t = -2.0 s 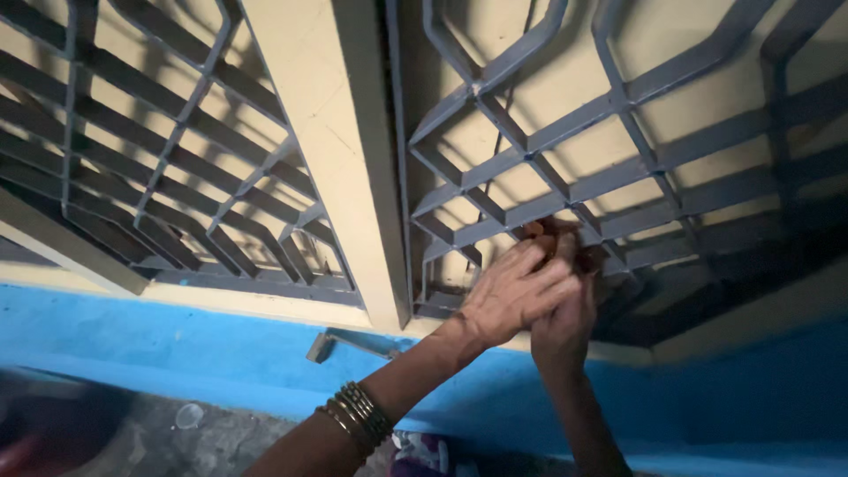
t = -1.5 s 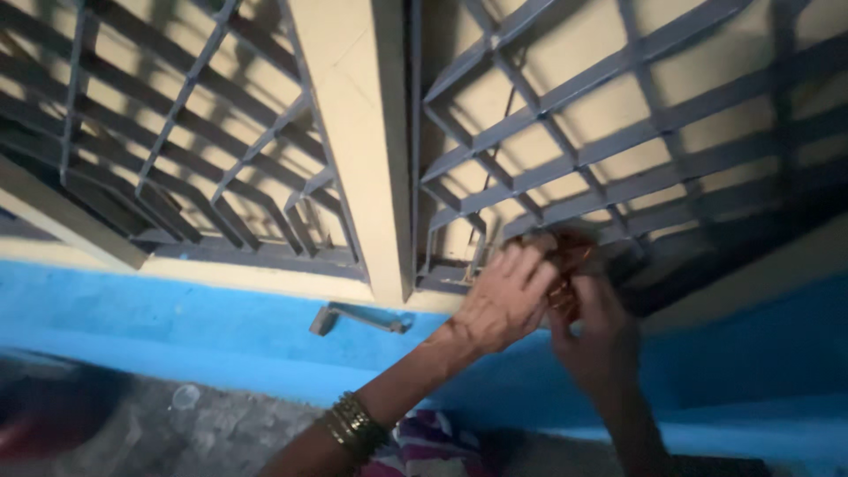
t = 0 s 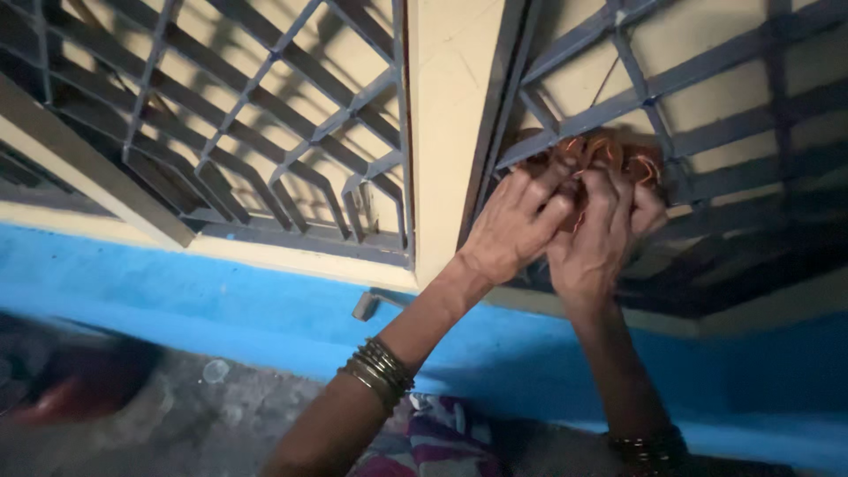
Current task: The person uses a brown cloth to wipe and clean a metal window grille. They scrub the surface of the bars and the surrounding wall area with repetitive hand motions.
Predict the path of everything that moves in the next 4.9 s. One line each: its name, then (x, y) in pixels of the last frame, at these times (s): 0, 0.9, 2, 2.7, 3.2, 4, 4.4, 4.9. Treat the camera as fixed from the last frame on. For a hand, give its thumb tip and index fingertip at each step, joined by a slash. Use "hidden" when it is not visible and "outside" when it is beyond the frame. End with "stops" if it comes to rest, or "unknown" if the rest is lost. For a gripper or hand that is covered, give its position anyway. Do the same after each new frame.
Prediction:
brown cloth: (596, 167) (541, 223) (494, 243) (547, 218) (549, 238) (582, 267) (575, 222) (562, 236)
left hand: (559, 223)/(568, 199) (522, 250)/(519, 208) (466, 304)/(477, 261) (522, 297)/(503, 213) (525, 314)/(511, 236) (565, 331)/(561, 260) (577, 282)/(572, 215) (571, 306)/(565, 257)
right hand: (552, 205)/(584, 170) (530, 260)/(544, 230) (478, 258)/(491, 234) (534, 225)/(553, 208) (544, 246)/(565, 237) (567, 302)/(579, 270) (558, 269)/(564, 238) (543, 308)/(546, 285)

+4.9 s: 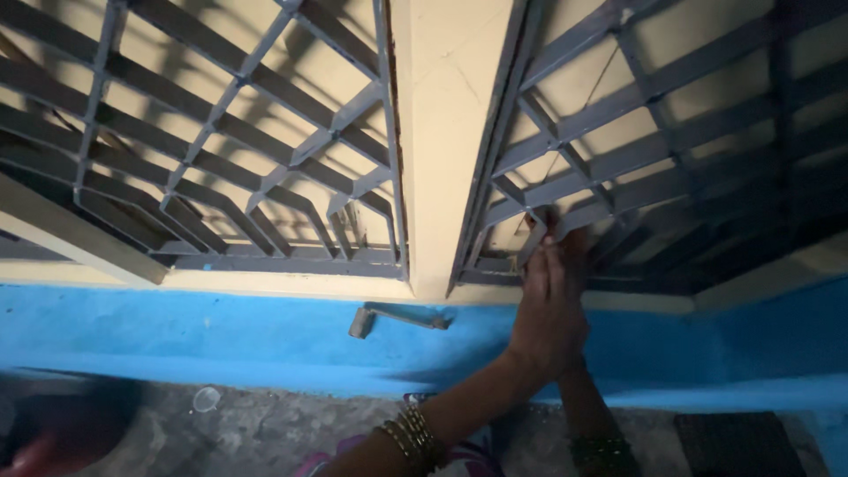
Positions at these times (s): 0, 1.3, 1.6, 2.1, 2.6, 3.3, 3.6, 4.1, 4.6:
brown cloth: (559, 233) (618, 249) (596, 265) (665, 291) (658, 234) (635, 268) (684, 282) (645, 264) (688, 299)
left hand: (578, 305)/(567, 256) (626, 330)/(620, 266) (605, 329)/(589, 275) (671, 386)/(654, 310) (657, 303)/(665, 248) (635, 376)/(619, 312) (693, 394)/(697, 308) (651, 340)/(663, 285) (713, 402)/(726, 350)
right hand: (547, 307)/(547, 283) (611, 297)/(600, 262) (586, 310)/(587, 276) (656, 350)/(685, 311) (643, 294)/(653, 256) (622, 334)/(616, 301) (680, 337)/(669, 310) (623, 297)/(617, 277) (669, 331)/(664, 306)

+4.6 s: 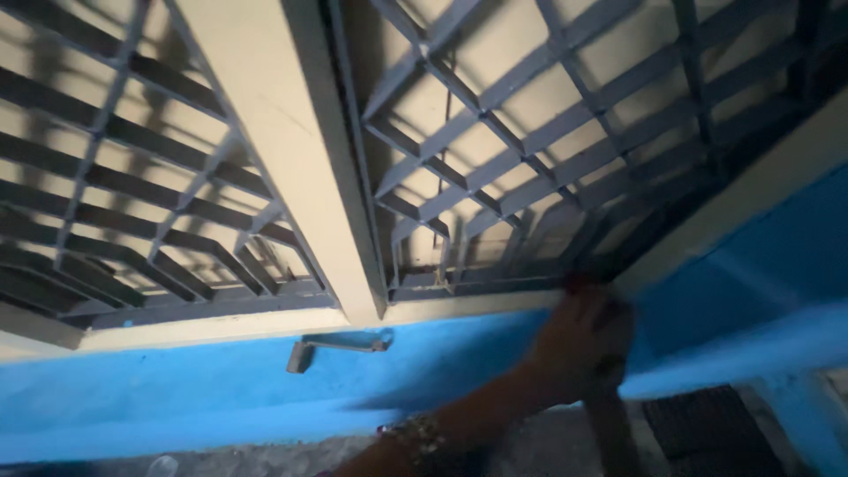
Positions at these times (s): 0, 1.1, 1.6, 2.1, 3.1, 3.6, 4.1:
brown cloth: (583, 285) (558, 260) (548, 262) (510, 274) (489, 265) (475, 288) (410, 275)
left hand: (614, 375)/(617, 325) (591, 342)/(597, 291) (572, 326)/(574, 278) (548, 339)/(536, 279) (509, 308)/(492, 260) (507, 339)/(486, 287) (455, 322)/(432, 269)
right hand: (572, 317)/(568, 294) (553, 321)/(551, 294) (538, 294)/(538, 269) (520, 322)/(523, 291) (474, 288)/(498, 261) (492, 321)/(484, 290) (418, 321)/(420, 286)

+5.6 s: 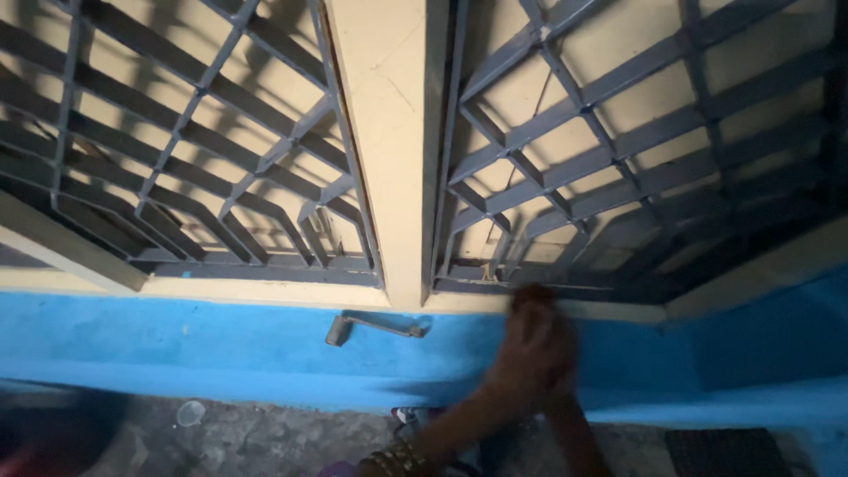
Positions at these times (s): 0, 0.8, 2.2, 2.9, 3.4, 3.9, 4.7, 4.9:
brown cloth: (533, 298) (518, 298) (637, 299) (659, 310) (719, 309) (756, 239) (701, 274) (693, 283)
left hand: (562, 381)/(574, 330) (507, 349)/(527, 308) (668, 352)/(674, 329) (671, 391)/(684, 374) (717, 370)/(746, 320) (754, 329)/(820, 285) (688, 353)/(730, 325) (690, 361)/(723, 335)
right hand: (535, 329)/(552, 293) (496, 329)/(497, 295) (624, 322)/(642, 294) (674, 336)/(695, 308) (722, 327)/(746, 296) (760, 316)/(792, 283) (708, 350)/(738, 321) (712, 311)/(753, 286)

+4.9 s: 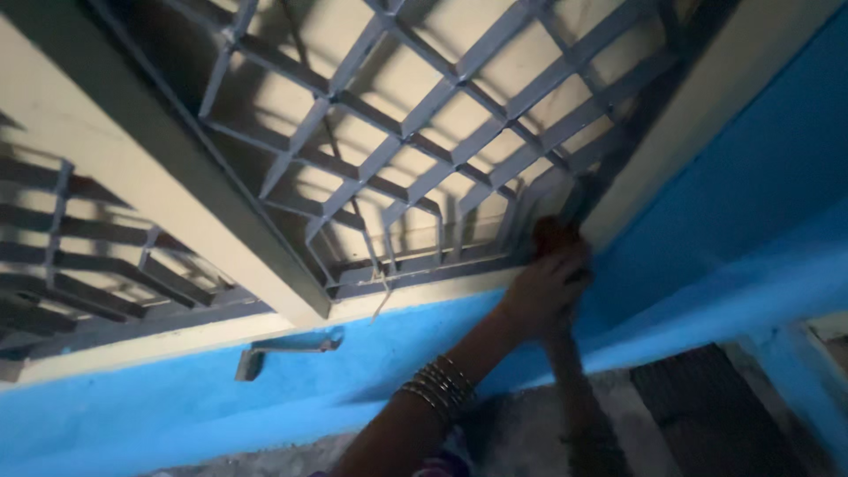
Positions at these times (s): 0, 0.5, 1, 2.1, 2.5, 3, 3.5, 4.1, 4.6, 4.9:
brown cloth: (555, 236) (672, 47) (648, 92) outside outside outside outside outside outside outside
left hand: (570, 308)/(590, 277) (693, 203)/(737, 124) (639, 234)/(683, 177) (715, 112)/outside (679, 166)/(754, 65) (782, 85)/outside (670, 141)/(740, 17) outside (827, 44)/outside outside
right hand: (575, 258)/(600, 226) (601, 98)/(645, 56) (598, 139)/(640, 102) (659, 20)/outside (631, 66)/(675, 40) (697, 43)/outside (614, 56)/outside outside outside outside

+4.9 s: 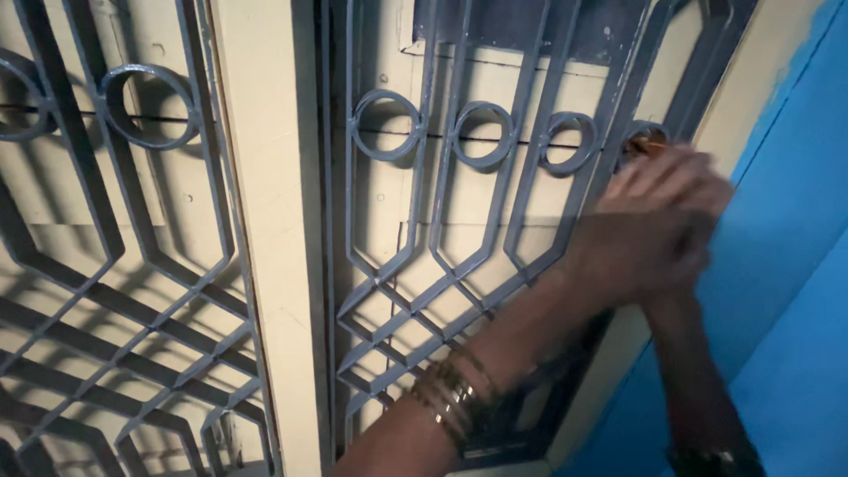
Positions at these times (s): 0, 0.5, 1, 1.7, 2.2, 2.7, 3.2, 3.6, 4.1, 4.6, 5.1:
brown cloth: (647, 146) (658, 151) (660, 121) (662, 66) outside outside (767, 20) outside outside outside hidden
left hand: (710, 238)/(716, 202) (638, 225)/(654, 155) (743, 184)/(748, 118) (659, 163)/(678, 82) (739, 55)/outside (742, 41)/outside (720, 128)/(751, 50) outside (635, 126)/(637, 59) outside (573, 8)/outside
right hand: (648, 208)/(658, 169) (621, 173)/(642, 159) (607, 118)/(633, 90) (624, 102)/(631, 74) outside outside (698, 53)/(746, 4) outside (585, 89)/(600, 41) outside outside

